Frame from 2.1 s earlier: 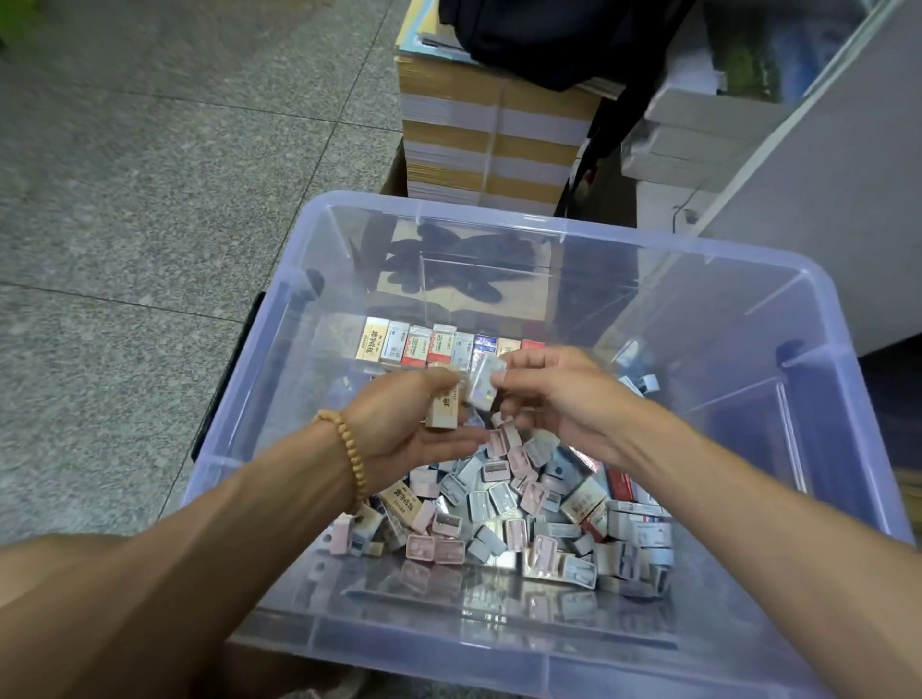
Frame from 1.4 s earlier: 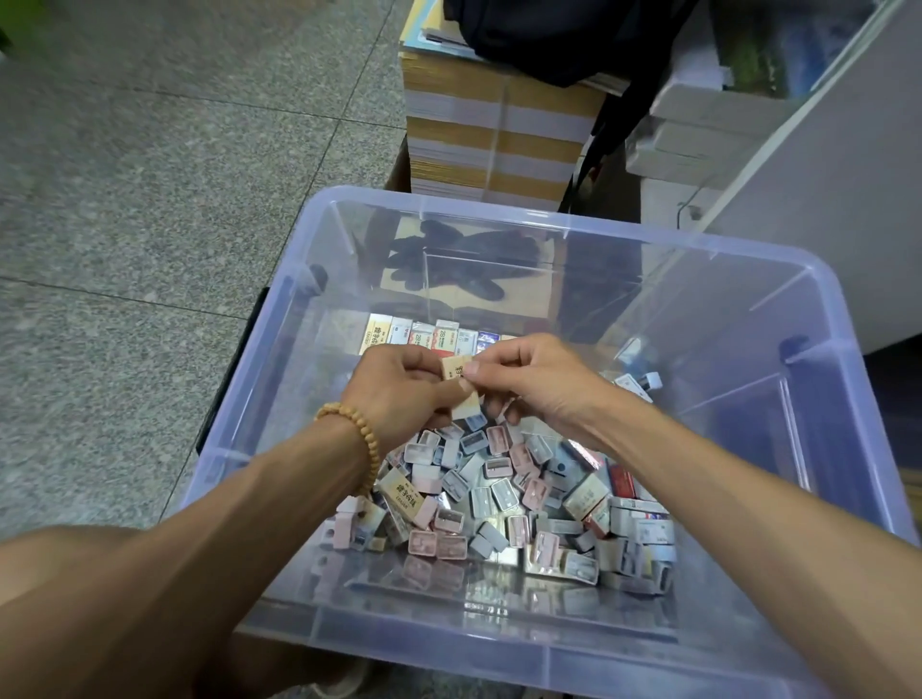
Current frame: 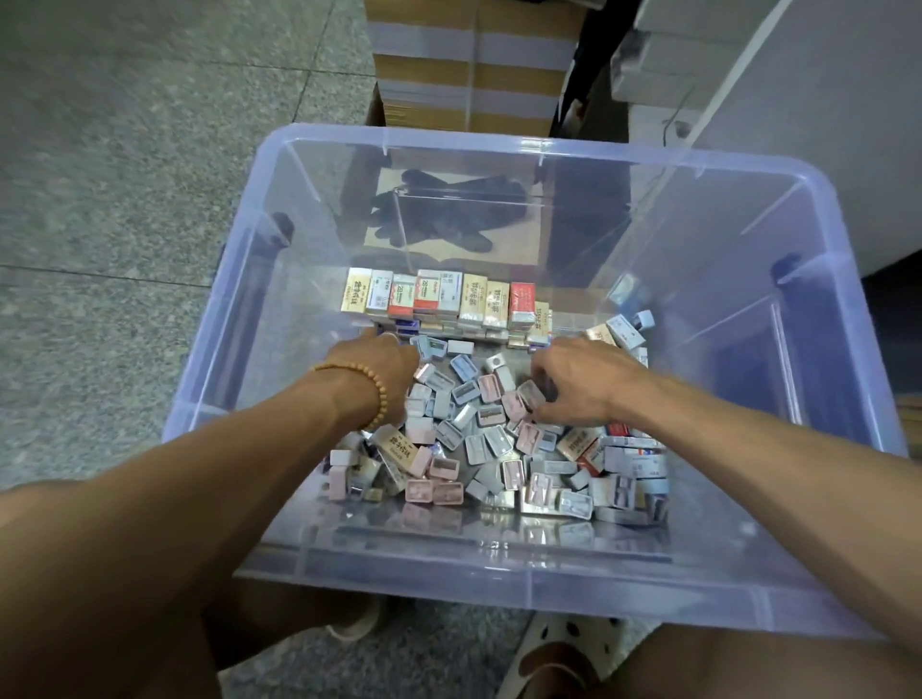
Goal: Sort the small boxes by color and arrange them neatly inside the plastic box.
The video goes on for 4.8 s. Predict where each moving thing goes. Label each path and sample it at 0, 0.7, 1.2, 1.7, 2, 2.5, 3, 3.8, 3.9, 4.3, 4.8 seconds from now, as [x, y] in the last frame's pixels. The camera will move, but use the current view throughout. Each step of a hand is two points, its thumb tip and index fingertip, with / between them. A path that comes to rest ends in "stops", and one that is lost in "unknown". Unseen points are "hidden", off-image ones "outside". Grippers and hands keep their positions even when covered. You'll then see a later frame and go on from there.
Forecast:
red and white small box: hidden [582, 398] [584, 403] [580, 381] [578, 368] [574, 348] [587, 328] [546, 316] [546, 316] hidden hidden
beige small box: [576, 442] [576, 442] [576, 442] [571, 417] [568, 402] [588, 378] [608, 354] [601, 330] [599, 323] [546, 312] [545, 310]
blue and white small box: hidden hidden [458, 407] [469, 409] [475, 393] [472, 356] [483, 351] [486, 343] [485, 343] [465, 356] [471, 353]
left hand: [402, 407]/[400, 372] [419, 446]/[434, 412] [441, 431]/[437, 411] [442, 438]/[440, 422] [462, 426]/[458, 413] [475, 387]/[470, 378] [486, 386]/[485, 377] [491, 378]/[488, 369] [492, 377]/[488, 369] [465, 388]/[456, 380] [410, 376]/[407, 357]
right hand: [529, 415]/[544, 399] [576, 419]/[572, 384] [572, 449]/[562, 408] [563, 470]/[550, 447] [569, 405]/[569, 401] [545, 334]/[553, 336] [580, 332]/[581, 333] [599, 336]/[594, 314] [594, 327]/[595, 313] [542, 305]/[551, 312] [540, 315]/[547, 314]

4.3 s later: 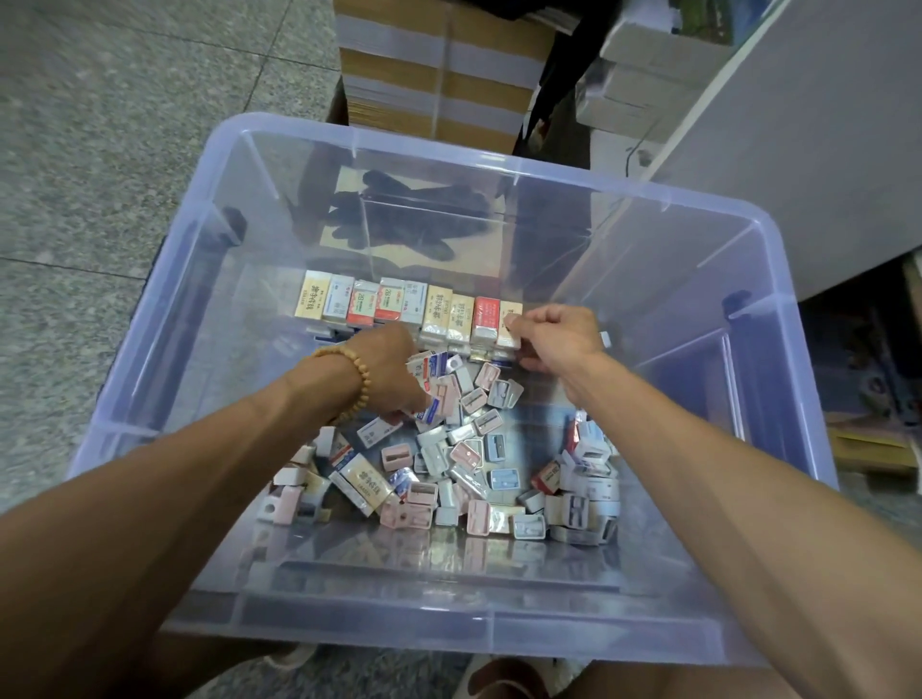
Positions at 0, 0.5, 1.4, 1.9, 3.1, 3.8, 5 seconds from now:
blue and white small box: [425, 366] [431, 363] [444, 358] [421, 358] [313, 286] stops
blue and white small box: hidden hidden [470, 398] [455, 388] [340, 380] [342, 293] [341, 287]
blue and white small box: hidden hidden hidden hidden [306, 355] [341, 354] [438, 335]
left hand: [426, 400]/[417, 391] [368, 386]/[365, 366] [463, 398]/[467, 395] [459, 412]/[446, 402] [328, 389]/[343, 377] [351, 354]/[359, 368] [377, 492]/[407, 423]
right hand: [504, 318]/[514, 325] [502, 327]/[509, 326] [471, 378]/[470, 377] [456, 393]/[455, 407] [345, 292]/[336, 297] [346, 287]/[355, 304] [433, 325]/[443, 333]

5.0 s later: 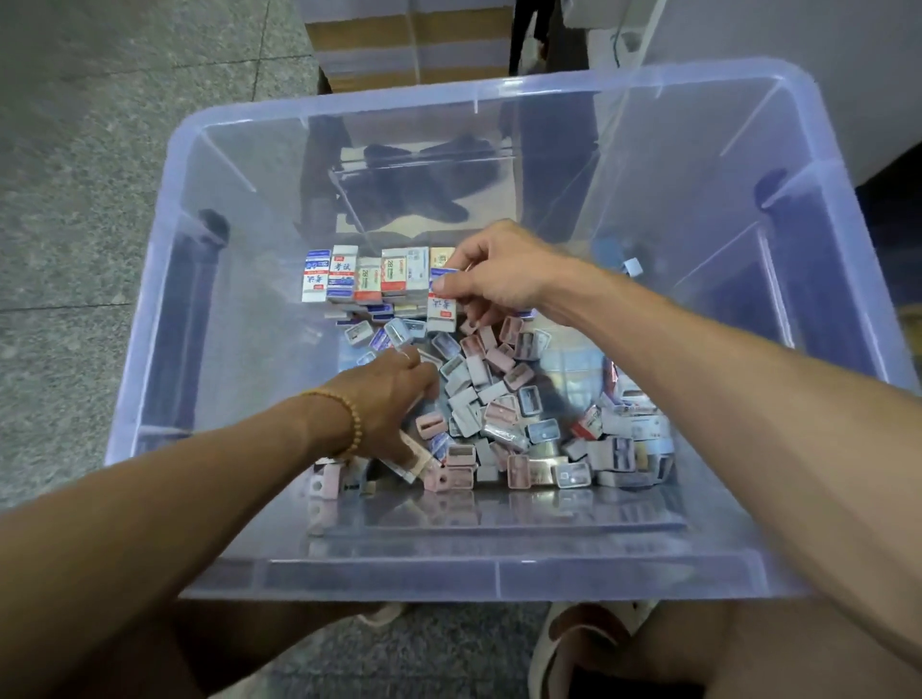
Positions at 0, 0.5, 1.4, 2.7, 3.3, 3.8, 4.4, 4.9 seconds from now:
blue and white small box: [442, 298] [434, 297] [374, 274] stops
beige small box: [411, 455] [414, 455] [441, 432] [407, 275] [397, 267] stops
blue and white small box: hidden hidden hidden [385, 358] [382, 333] [416, 283] [426, 269] [425, 265]
pale blue small box: hidden hidden [430, 410] [351, 315] [346, 299] [361, 285] [384, 284] [401, 290]
beige small box: hidden hidden hidden [347, 350] [344, 333] [353, 316] [348, 306] [354, 311]
left hand: [415, 462]/[435, 391] [407, 474]/[428, 415] [411, 446]/[419, 420] [389, 350]/[377, 332] [384, 328]/[376, 312] [388, 299]/[394, 300] [383, 296]/[375, 289] [392, 305]/[384, 295]
right hand: [436, 289]/[447, 294] [434, 281]/[443, 294] [388, 276]/[390, 267] [410, 259]/[419, 275] [404, 267]/[400, 268] [412, 285]/[422, 298] [423, 260]/[440, 289] [422, 234]/[431, 270]

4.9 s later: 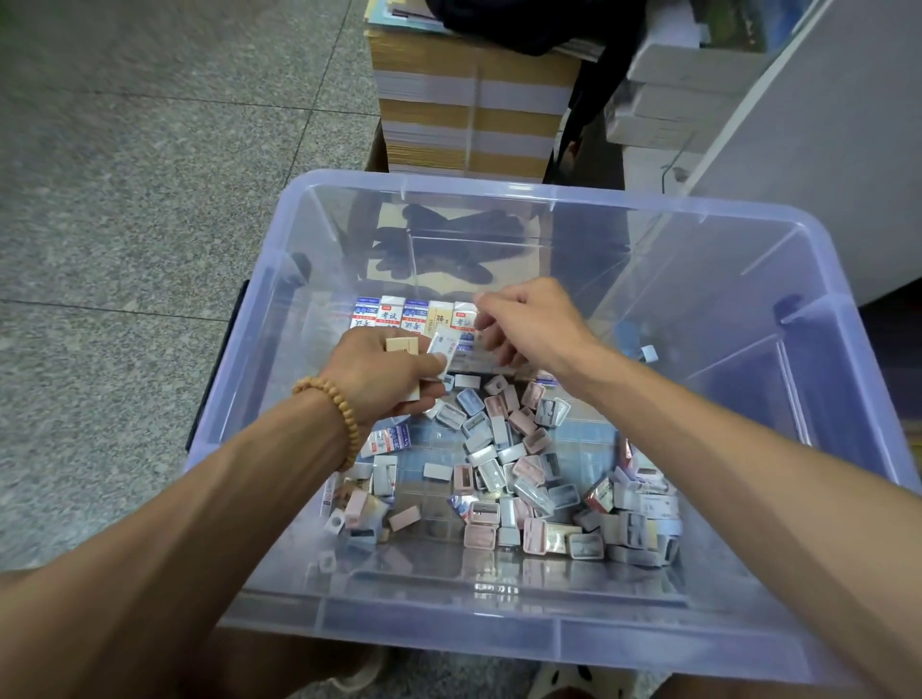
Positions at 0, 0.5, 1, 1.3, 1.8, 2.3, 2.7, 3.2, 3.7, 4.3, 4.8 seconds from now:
pale blue small box: [444, 346] [511, 327] [487, 326] stops
beige small box: [403, 362] [446, 378] [460, 357] [522, 338] [508, 331] stops
red and white small box: hidden hidden hidden hidden hidden hidden [599, 499] [599, 499] [580, 496] [564, 387] [547, 381]
white small box: hidden hidden hidden hidden hidden hidden hidden hidden [608, 495] [585, 401] [565, 396]
left hand: [441, 362]/[434, 351] [455, 385]/[462, 365] [468, 363]/[454, 355] [485, 371]/[476, 336] [467, 341]/[483, 322] [465, 341]/[480, 320] [547, 441]/[549, 417] [500, 526]/[556, 469] [487, 534]/[537, 486] [455, 519]/[510, 468] [434, 527]/[479, 482]
right hand: [475, 301]/[477, 333] [510, 327]/[514, 341] [493, 317]/[496, 342] [530, 333]/[528, 347] [516, 345]/[514, 329] [511, 353]/[505, 336] [577, 432]/[580, 416] [642, 508]/[602, 476] [626, 528]/[589, 486] [577, 440]/[577, 394] [561, 431]/[564, 393]

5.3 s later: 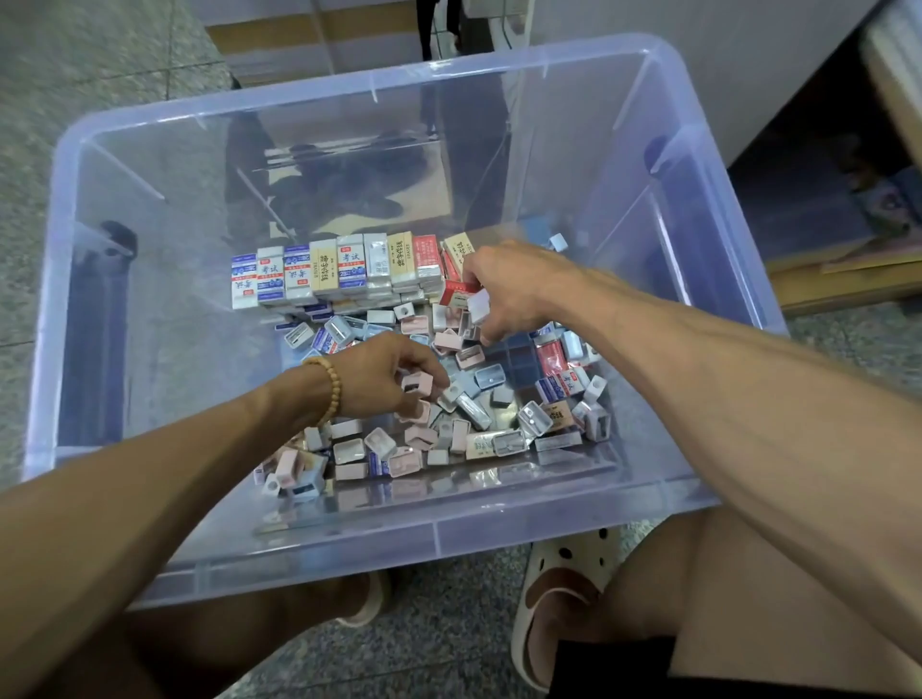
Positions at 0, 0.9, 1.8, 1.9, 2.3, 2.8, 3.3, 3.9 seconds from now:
red and white small box: [457, 294] [476, 292] [462, 235] [460, 237] [398, 241] stops
blue and white small box: hidden hidden [461, 277] [462, 279] [391, 270] [413, 244] [396, 247] [421, 244]
white small box: [478, 306] [496, 304] [484, 251] [483, 252] [420, 243] [466, 235] [450, 238] [460, 243]
beige small box: [484, 444] [481, 448] [397, 315] [390, 302] [342, 284] [339, 273] [339, 262] [362, 285]
left hand: [424, 410]/[448, 389] [479, 455]/[506, 424] [408, 346]/[412, 337] [400, 326]/[405, 323] [359, 302]/[356, 302] [354, 287]/[354, 289] [355, 277]/[356, 279] [378, 295]/[377, 299]
right hand: [476, 341]/[476, 301] [495, 340]/[492, 299] [459, 271]/[460, 268] [459, 273]/[460, 269] [392, 263]/[403, 270] [446, 239]/[451, 232] [425, 238]/[438, 233] [443, 236]/[463, 252]

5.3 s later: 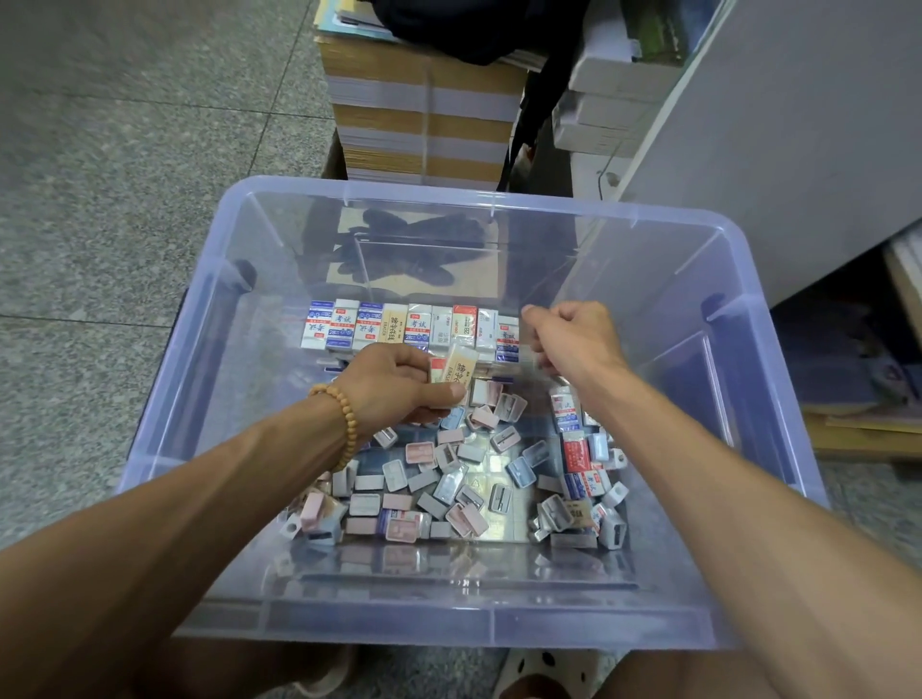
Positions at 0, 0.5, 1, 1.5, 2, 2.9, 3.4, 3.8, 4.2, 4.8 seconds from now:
beige small box: [458, 372] [535, 385] [529, 362] [530, 364] hidden hidden hidden hidden hidden hidden
pale blue small box: hidden hidden hidden [557, 367] [529, 353] stops
bunch of blue and red small boxes: [571, 431] [571, 431] [571, 431] [571, 431] [571, 431] [557, 420] [551, 477] [534, 478] [541, 477] [572, 405]
left hand: [463, 397]/[443, 377] [501, 426]/[493, 407] [457, 471]/[470, 421] [460, 475]/[471, 432] [464, 472]/[471, 433] [440, 493]/[469, 450] [459, 514]/[482, 461] [456, 506]/[466, 480] [495, 468]/[488, 452] [542, 499]/[542, 480]
right hand: [519, 303]/[528, 337] [530, 384]/[530, 386] [523, 360]/[532, 361] [561, 381]/[561, 375] [528, 362]/[533, 364] [563, 418]/[556, 409] [545, 482]/[554, 477] [536, 495]/[527, 473] [528, 472]/[512, 461] [574, 384]/[560, 368]

